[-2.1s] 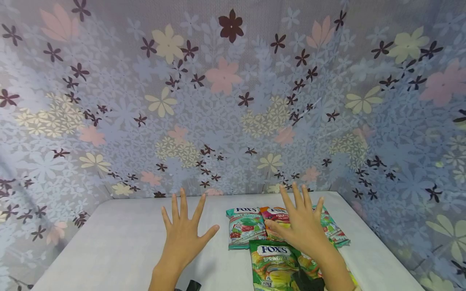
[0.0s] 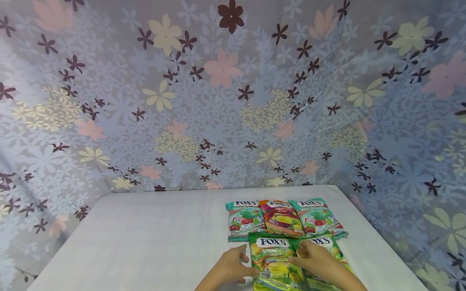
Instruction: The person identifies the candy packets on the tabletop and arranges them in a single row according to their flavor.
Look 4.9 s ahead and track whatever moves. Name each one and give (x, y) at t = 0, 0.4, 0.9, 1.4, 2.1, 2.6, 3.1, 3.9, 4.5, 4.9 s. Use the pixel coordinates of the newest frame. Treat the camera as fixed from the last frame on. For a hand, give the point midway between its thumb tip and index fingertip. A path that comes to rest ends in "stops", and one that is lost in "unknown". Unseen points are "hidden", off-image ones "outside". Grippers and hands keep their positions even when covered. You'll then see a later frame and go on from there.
green Fox's Spring Tea candy packet: (276, 264) (276, 264) (276, 264) (275, 265) (274, 266) (268, 265) (261, 262) (258, 261) (254, 261) (235, 253)
left hand: (258, 256) (262, 260) (265, 261) (264, 261) (262, 262) (256, 265) (247, 259) (244, 258) (239, 258) (221, 250)
right hand: (296, 250) (298, 257) (298, 258) (300, 257) (297, 257) (292, 257) (285, 252) (283, 251) (278, 248) (257, 243)

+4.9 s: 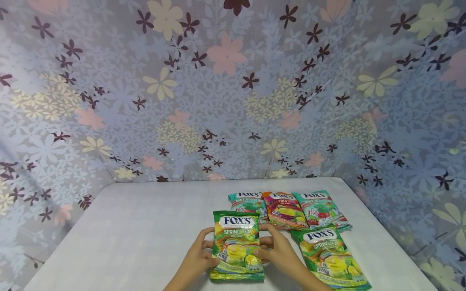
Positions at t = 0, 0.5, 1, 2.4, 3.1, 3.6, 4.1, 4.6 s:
green Fox's Spring Tea candy packet: (237, 246) (198, 236) (170, 227) (153, 223) stops
left hand: (224, 242) (186, 235) (159, 227) (137, 223) (134, 224) (168, 209) (225, 220) (278, 241)
right hand: (260, 235) (221, 225) (193, 220) (176, 217) (176, 217) (191, 215) (234, 222) (279, 234)

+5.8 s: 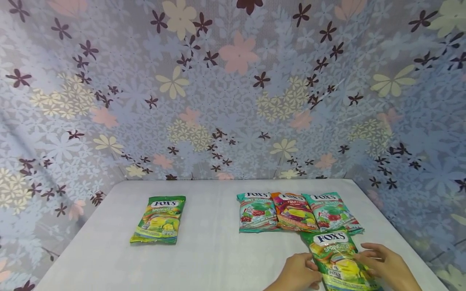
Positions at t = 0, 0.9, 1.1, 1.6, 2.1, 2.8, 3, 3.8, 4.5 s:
green Fox's Spring Tea candy packet: (340, 261) (340, 262) (339, 261) (316, 253) (282, 249) (263, 242) (263, 243) (261, 244) (243, 237)
left hand: (324, 267) (326, 265) (325, 261) (303, 248) (268, 244) (253, 242) (253, 243) (251, 243) (233, 234)
right hand: (362, 248) (362, 259) (361, 261) (337, 248) (301, 240) (286, 235) (285, 236) (283, 237) (265, 231)

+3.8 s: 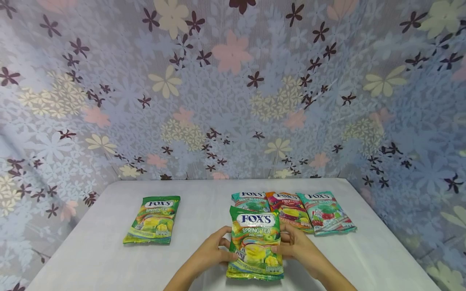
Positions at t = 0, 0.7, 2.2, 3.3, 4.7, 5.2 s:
green Fox's Spring Tea candy packet: (255, 243) (237, 237) (188, 219) stops
teal Fox's Mint Blossom candy packet: (250, 202) (250, 202) (250, 202) (250, 202) (247, 215) (250, 214)
left hand: (245, 243) (227, 234) (175, 222) (174, 221) (240, 210) (243, 211)
right hand: (277, 236) (259, 231) (207, 215) (209, 212) (269, 205) (271, 207)

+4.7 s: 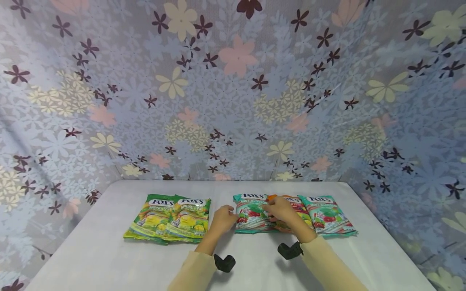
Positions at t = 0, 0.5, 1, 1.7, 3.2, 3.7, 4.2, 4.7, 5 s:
teal Fox's Mint Blossom candy packet: (253, 213) (254, 213) (254, 213) (253, 213) (250, 218) (250, 220) (248, 222) (240, 227) (232, 222)
left hand: (241, 212) (244, 212) (244, 214) (243, 213) (238, 215) (238, 217) (236, 220) (228, 223) (222, 219)
right hand: (271, 207) (273, 209) (273, 209) (273, 204) (274, 208) (272, 209) (269, 212) (259, 219) (251, 217)

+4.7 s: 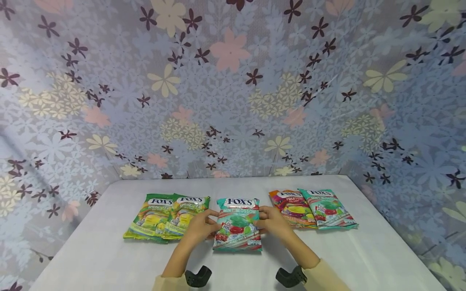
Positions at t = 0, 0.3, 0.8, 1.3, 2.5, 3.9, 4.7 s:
teal Fox's Mint Blossom candy packet: (238, 225) (231, 220) (223, 216) stops
left hand: (227, 220) (220, 216) (214, 214) (215, 214) (239, 209) (322, 224) (322, 222)
right hand: (258, 216) (250, 214) (243, 208) (242, 209) (266, 209) (358, 211) unknown

